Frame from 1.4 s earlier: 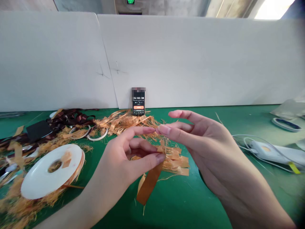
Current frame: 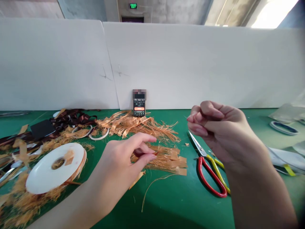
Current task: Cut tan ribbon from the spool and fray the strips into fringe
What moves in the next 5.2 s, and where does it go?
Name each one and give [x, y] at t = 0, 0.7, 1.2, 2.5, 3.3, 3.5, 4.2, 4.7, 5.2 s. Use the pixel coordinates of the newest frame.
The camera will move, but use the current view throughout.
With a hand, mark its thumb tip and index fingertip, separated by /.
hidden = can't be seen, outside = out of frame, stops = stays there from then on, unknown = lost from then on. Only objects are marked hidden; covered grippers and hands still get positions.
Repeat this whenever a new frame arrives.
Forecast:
frayed tan ribbon strip: [138, 176] [154, 152] [139, 163] [150, 154] [148, 158] [148, 156] [151, 155] [140, 156] [145, 160]
left hand: [150, 152]/[155, 143] [137, 149]/[152, 149] [147, 138]/[145, 133] [137, 128]/[133, 131] [143, 131]/[134, 118] [132, 123]/[126, 114] [154, 143]/[141, 125] [140, 128]/[134, 124] [149, 138]/[138, 125]
right hand: [199, 128]/[219, 122] [168, 150]/[184, 171] [166, 140]/[167, 114] [146, 132]/[147, 138] [142, 142]/[150, 135] [144, 138]/[154, 131] [155, 123]/[161, 114] [147, 139]/[154, 122] [151, 137]/[157, 120]

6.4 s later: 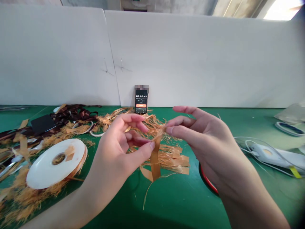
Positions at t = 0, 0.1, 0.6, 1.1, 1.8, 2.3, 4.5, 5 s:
frayed tan ribbon strip: [155, 158] [154, 159] [155, 154] [140, 159] [98, 119] [95, 135] stops
red and yellow scissors: [206, 178] [206, 178] [206, 178] [206, 178] [206, 178] [206, 178] [269, 201] hidden
left hand: [156, 138]/[143, 122] [154, 137]/[143, 122] [154, 140]/[155, 132] [131, 155]/[141, 157] [75, 109]/[85, 109] [76, 189]/[87, 193] [98, 215]/[110, 190] [87, 213]/[100, 191]
right hand: [167, 125]/[174, 110] [174, 118]/[183, 106] [176, 117]/[185, 110] [186, 143]/[188, 129] [191, 169]/[191, 161] [180, 181]/[178, 172] [214, 180]/[213, 186] outside

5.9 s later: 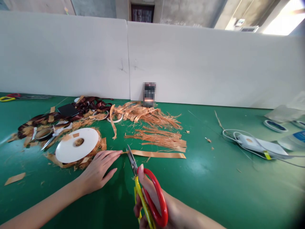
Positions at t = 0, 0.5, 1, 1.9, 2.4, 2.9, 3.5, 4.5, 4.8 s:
tan ribbon strip: [156, 155] [156, 155] [160, 152] [186, 129] [166, 106] [167, 110] [163, 113] [168, 113] [162, 107]
red and yellow scissors: [142, 181] [149, 183] [203, 149] [195, 130] stops
left hand: [114, 166]/[122, 155] [112, 159]/[115, 146] [138, 151]/[136, 150] [167, 114]/[165, 106] [162, 108]/[159, 107] [156, 100]/[153, 97] [161, 105]/[159, 101] [164, 109]/[165, 109] [161, 105]/[160, 111]
right hand: [144, 165]/[139, 202] [146, 174]/[150, 200] [202, 152]/[204, 162] [162, 114]/[157, 124] [161, 117]/[160, 127] [161, 115]/[170, 126] [157, 115]/[164, 128] [165, 114]/[170, 123] [157, 113]/[155, 120]

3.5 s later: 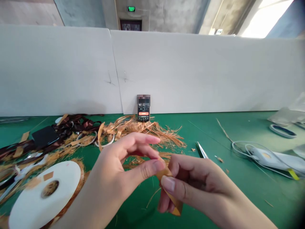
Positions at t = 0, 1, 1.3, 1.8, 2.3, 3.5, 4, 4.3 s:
tan ribbon strip: [168, 184] [178, 177] [165, 164] [174, 189] [164, 179] stops
left hand: [162, 152]/[156, 139] [168, 162]/[170, 161] [161, 150]/[161, 158] [160, 147]/[160, 159] [144, 136]/[148, 139] [143, 136]/[141, 143] [159, 148]/[159, 158] [152, 142]/[155, 146]
right hand: [157, 177]/[172, 195] [170, 173]/[184, 196] [156, 169]/[154, 175] [158, 163]/[153, 191] [163, 163]/[172, 195] [166, 162]/[167, 189] [166, 162]/[165, 191] [166, 160]/[171, 193]

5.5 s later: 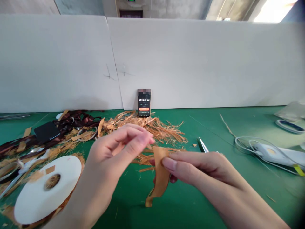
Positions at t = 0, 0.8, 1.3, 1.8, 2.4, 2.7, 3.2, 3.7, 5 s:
tan ribbon strip: [161, 176] [166, 175] [166, 179] [166, 179] [169, 160] [168, 157] [162, 156] [163, 158] [158, 165]
left hand: [148, 134]/[152, 147] [168, 155]/[166, 163] [167, 162]/[165, 168] [163, 159]/[165, 167] [169, 155]/[167, 159] [171, 156]/[163, 148] [169, 155]/[162, 146] [169, 156]/[162, 147] [174, 165]/[169, 156]
right hand: [167, 156]/[174, 192] [174, 148]/[170, 159] [176, 153]/[169, 157] [173, 154]/[169, 157] [179, 144]/[175, 152] [178, 140]/[175, 147] [185, 138]/[185, 149] [201, 132]/[200, 146] [195, 143]/[217, 143]

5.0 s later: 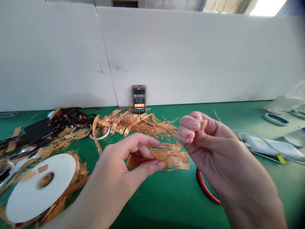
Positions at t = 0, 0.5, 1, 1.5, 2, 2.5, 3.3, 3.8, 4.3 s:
tan ribbon strip: [148, 158] [127, 170] [117, 181] [123, 187] [125, 210] [127, 205] [130, 222] [138, 217] [147, 205]
left hand: [164, 158]/[159, 149] [150, 167]/[149, 158] [139, 175]/[136, 170] [148, 180]/[144, 162] [156, 203]/[150, 200] [150, 198]/[140, 194] [156, 167]/[154, 168] [135, 154]/[132, 176] [116, 156]/[106, 175]
right hand: [184, 135]/[203, 134] [182, 139]/[192, 137] [214, 128]/[224, 132] [150, 193]/[150, 179] [158, 197]/[169, 210] [210, 142]/[219, 148] [154, 187]/[153, 193] [159, 187]/[163, 193] [175, 159]/[177, 164]

